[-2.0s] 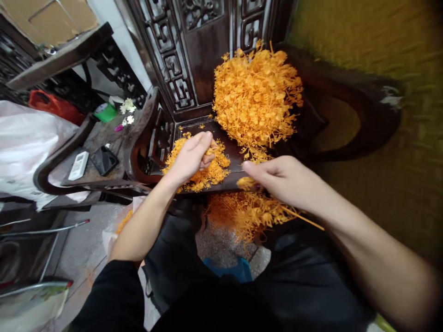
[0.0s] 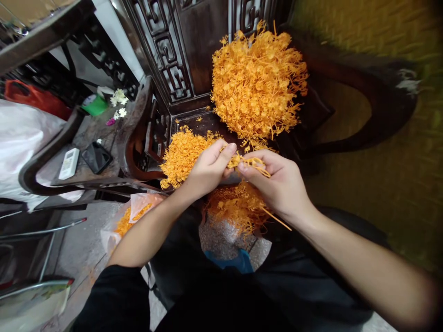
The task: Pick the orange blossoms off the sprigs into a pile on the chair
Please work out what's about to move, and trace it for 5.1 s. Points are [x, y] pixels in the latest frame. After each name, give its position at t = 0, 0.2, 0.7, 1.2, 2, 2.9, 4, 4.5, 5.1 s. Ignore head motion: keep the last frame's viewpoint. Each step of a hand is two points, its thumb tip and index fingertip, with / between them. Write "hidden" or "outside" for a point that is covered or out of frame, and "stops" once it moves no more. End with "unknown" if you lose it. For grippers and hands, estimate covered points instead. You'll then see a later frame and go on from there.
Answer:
orange blossom sprig: [251, 170] [244, 174] [254, 175] [254, 176] [246, 171] [247, 171] [262, 182] [269, 225] [302, 199]
left hand: [239, 143]/[230, 160] [245, 142]/[236, 160] [241, 172]/[244, 166] [215, 126]/[203, 143] [239, 144]/[229, 156] [243, 145]/[233, 157] [252, 155]/[237, 167] [231, 134]/[218, 152] [235, 146]/[225, 160]
right hand: [236, 166]/[236, 167] [231, 176]/[232, 177] [241, 176]/[245, 178] [234, 177]/[234, 174] [227, 177]/[251, 186] [234, 168]/[257, 190] [246, 182]/[269, 196] [247, 200]/[231, 208] [265, 187]/[244, 165]

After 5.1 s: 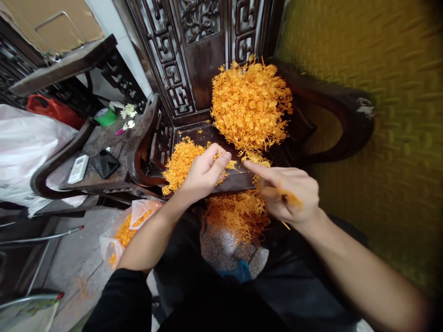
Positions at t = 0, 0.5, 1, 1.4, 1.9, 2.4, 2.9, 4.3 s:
orange blossom sprig: [282, 196] [251, 175] [251, 221] [278, 227] [268, 203] [272, 230] [255, 198] hidden
left hand: [231, 154]/[223, 166] [241, 163]/[233, 173] [210, 144]/[209, 149] [187, 138]/[191, 138] [198, 153]/[202, 128] [207, 135]/[208, 143] [200, 140]/[201, 137] [186, 150]/[183, 158]
right hand: [254, 187]/[238, 169] [232, 176]/[243, 193] [221, 202]/[238, 210] [255, 206]/[258, 207] [243, 180]/[241, 185] [231, 194]/[245, 209] [250, 167]/[243, 162] [218, 150]/[221, 147]

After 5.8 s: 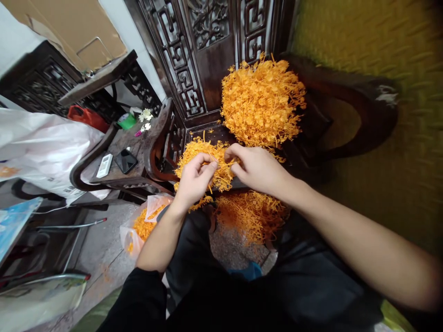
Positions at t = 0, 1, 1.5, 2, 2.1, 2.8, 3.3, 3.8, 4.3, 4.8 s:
orange blossom sprig: [208, 172] [208, 174] [192, 173] [191, 173] [187, 173] [164, 150] [193, 160] [174, 165] [198, 165] [178, 149]
left hand: [220, 161]/[215, 166] [225, 175]/[221, 174] [212, 171]/[207, 163] [211, 169]/[208, 164] [209, 166]/[206, 160] [174, 146]/[176, 143] [198, 144]/[194, 140] [164, 140]/[161, 144] [202, 142]/[197, 142] [175, 134]/[175, 136]
right hand: [233, 164]/[224, 160] [221, 170]/[219, 167] [247, 136]/[247, 133] [260, 112]/[269, 126] [256, 120]/[261, 126] [219, 181]/[240, 187] [210, 158]/[222, 167] [248, 135]/[270, 139] [207, 164]/[220, 171] [233, 165]/[240, 162]

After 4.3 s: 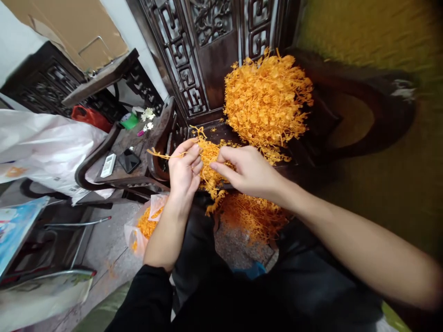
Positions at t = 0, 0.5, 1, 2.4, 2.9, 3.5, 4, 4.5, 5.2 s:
orange blossom sprig: [202, 166] [182, 150] [190, 163] [198, 163] [171, 139] [203, 159] [182, 162] [170, 144] [191, 156]
left hand: [206, 142]/[200, 142] [178, 134]/[178, 136] [178, 136]/[180, 139] [200, 154]/[197, 152] [181, 135]/[180, 137] [210, 159]/[213, 158] [197, 156]/[196, 160] [182, 140]/[182, 142] [187, 136]/[190, 139]
right hand: [211, 165]/[224, 172] [238, 166]/[245, 163] [213, 170]/[221, 174] [228, 163]/[217, 163] [208, 180]/[219, 192] [212, 153]/[220, 155] [232, 138]/[231, 139] [213, 134]/[221, 143] [205, 141]/[216, 167]

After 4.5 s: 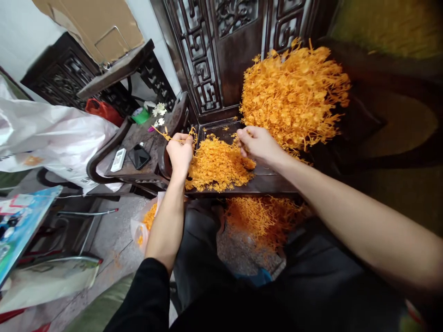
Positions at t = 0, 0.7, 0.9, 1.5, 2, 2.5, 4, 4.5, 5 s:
orange blossom sprig: [181, 140] [203, 154] [207, 155] [217, 157] [218, 174] [210, 141] [218, 145] [207, 141] [174, 143]
left hand: [194, 136]/[194, 139] [200, 133]/[204, 136] [203, 136]/[208, 135] [215, 141]/[221, 150] [236, 166]/[229, 161] [231, 148]/[227, 144] [233, 143]/[219, 151] [214, 138]/[209, 144] [195, 131]/[192, 141]
right hand: [229, 132]/[237, 141] [222, 140]/[231, 168] [223, 150]/[222, 160] [239, 139]/[240, 146] [259, 124]/[258, 131] [228, 153]/[226, 155] [254, 141]/[255, 143] [241, 152]/[236, 150] unknown

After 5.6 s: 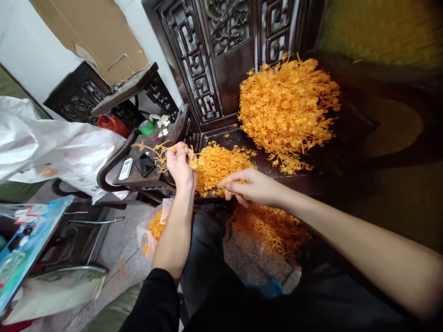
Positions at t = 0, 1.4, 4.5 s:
orange blossom sprig: [166, 155] [145, 162] hidden
left hand: [177, 136]/[179, 146] [155, 153]/[162, 156] [205, 146]/[210, 143]
right hand: [223, 187]/[222, 192] [222, 149]/[225, 153] [274, 203]/[269, 195]

